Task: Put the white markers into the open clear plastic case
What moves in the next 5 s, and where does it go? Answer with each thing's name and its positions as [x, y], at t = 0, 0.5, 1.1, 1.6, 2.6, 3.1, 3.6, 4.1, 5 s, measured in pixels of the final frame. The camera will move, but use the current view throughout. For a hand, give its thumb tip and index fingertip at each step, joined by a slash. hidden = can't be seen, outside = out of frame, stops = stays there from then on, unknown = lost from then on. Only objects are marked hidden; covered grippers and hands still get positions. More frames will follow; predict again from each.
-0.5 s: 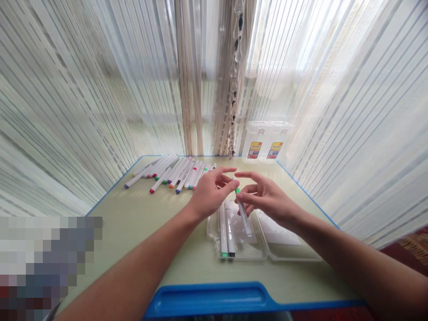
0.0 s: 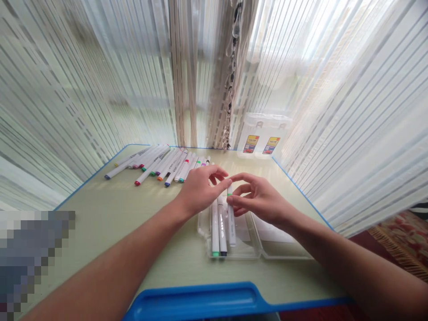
white marker with green band: [231, 217] [228, 228] stops
white marker with thin dark ring: hidden hidden hidden hidden hidden [221, 165] [243, 174] [236, 173] [242, 183]
left hand: [233, 182]/[230, 180] [230, 193]/[230, 193] [230, 198]/[231, 197] [231, 202]/[232, 190] [210, 182]/[206, 179] [212, 171]/[212, 171] [239, 181]/[237, 189] [224, 160]/[230, 159] [228, 176]/[224, 180]
right hand: [225, 201]/[226, 185] [222, 210]/[224, 201] [228, 229]/[225, 200] [228, 231]/[224, 202] [236, 183]/[235, 179] [235, 181]/[235, 185] [240, 175]/[232, 181] [242, 178]/[235, 189] [242, 182]/[242, 190]

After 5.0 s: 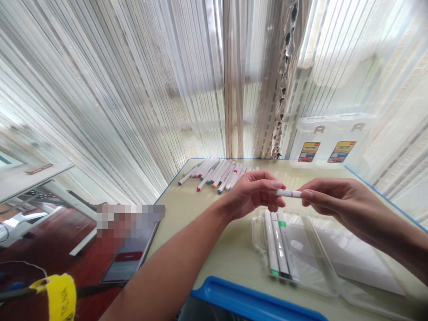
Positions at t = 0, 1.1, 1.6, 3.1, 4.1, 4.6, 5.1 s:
left hand: [285, 186]/[279, 190] [281, 179]/[283, 184] [284, 192]/[285, 184] [282, 194]/[284, 191] [281, 180]/[287, 189] [288, 206]/[286, 194] [282, 187]/[285, 194]

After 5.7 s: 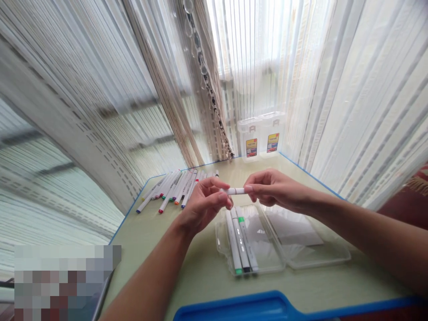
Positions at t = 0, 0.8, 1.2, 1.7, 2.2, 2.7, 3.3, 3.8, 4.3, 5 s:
left hand: [228, 197]/[227, 190] [225, 189]/[227, 190] [228, 191]/[229, 190] [227, 189]/[229, 189] [231, 199]/[230, 192] [234, 193]/[230, 194] [240, 199]/[229, 197] [241, 198]/[235, 198] [240, 196]/[237, 195] [244, 197]/[244, 197]
right hand: [245, 191]/[249, 198] [245, 191]/[249, 196] [244, 191]/[248, 197] [243, 191]/[247, 193] [244, 191]/[248, 194] [243, 191]/[247, 193] [243, 194]/[246, 195] [242, 193]/[246, 196] [241, 199]/[245, 195] [240, 195]/[250, 198]

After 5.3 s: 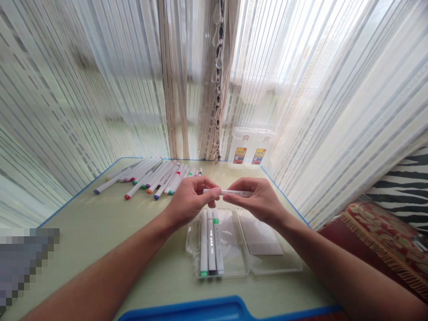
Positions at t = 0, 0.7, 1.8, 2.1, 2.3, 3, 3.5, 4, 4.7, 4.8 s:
white marker with thin dark ring: [227, 193] [225, 192] [224, 189] [218, 184] [219, 184] [217, 180] stops
left hand: [226, 193]/[221, 196] [228, 193]/[223, 193] [222, 188]/[218, 191] [216, 180]/[213, 185] [216, 179]/[213, 184] [210, 172]/[210, 179] [207, 170]/[208, 175] stops
right hand: [223, 200]/[228, 196] [225, 193]/[228, 196] [227, 190]/[227, 192] [230, 184]/[229, 189] [230, 188]/[228, 186] [230, 188]/[230, 183] [240, 176]/[229, 176] [235, 188]/[227, 176] stops

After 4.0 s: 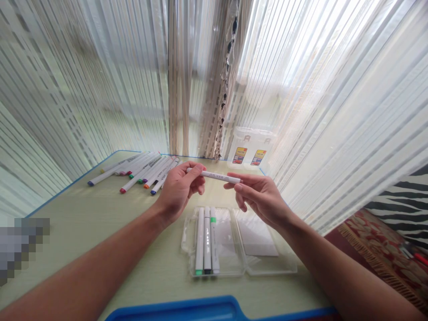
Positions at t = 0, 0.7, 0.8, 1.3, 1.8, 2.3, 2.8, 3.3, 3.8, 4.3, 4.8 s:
white marker with thin dark ring: [213, 176] [215, 177] [215, 177] [213, 175] [217, 174] [218, 172] [218, 169] [218, 170] [218, 172] [218, 182] [219, 183]
left hand: [206, 167]/[205, 171] [208, 167]/[207, 173] [209, 168]/[207, 173] [203, 164]/[210, 172] [200, 164]/[208, 170] [200, 168]/[206, 168] [200, 167]/[207, 164] [197, 168]/[207, 163] [205, 170]/[208, 170] [222, 187]/[215, 184] [223, 189]/[215, 185]
right hand: [236, 187]/[228, 174] [232, 191]/[228, 177] [234, 188]/[228, 177] [240, 175]/[234, 174] [238, 178]/[234, 172] [239, 177]/[234, 173] [241, 173]/[234, 173] [242, 172]/[234, 172] [242, 173]/[234, 175] [233, 185]/[231, 184] [233, 184]/[229, 183]

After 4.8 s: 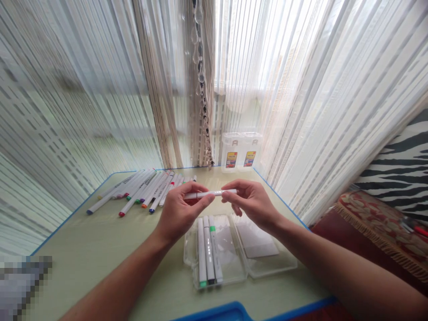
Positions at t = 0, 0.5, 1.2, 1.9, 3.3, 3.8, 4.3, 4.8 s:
white marker with thin dark ring: [211, 193] [206, 190] [207, 192] [214, 200] [211, 188] [208, 191] [208, 193] [219, 201]
left hand: [215, 199]/[208, 196] [209, 192]/[205, 192] [211, 195]/[204, 195] [217, 202]/[210, 202] [200, 186]/[201, 188] [202, 189]/[199, 193] [203, 191]/[200, 194] [219, 200]/[212, 204]
right hand: [223, 194]/[221, 192] [233, 181]/[222, 183] [228, 186]/[221, 189] [216, 200]/[227, 201] [230, 182]/[223, 183] [228, 187]/[221, 189] [225, 188]/[222, 192] [218, 200]/[227, 205]

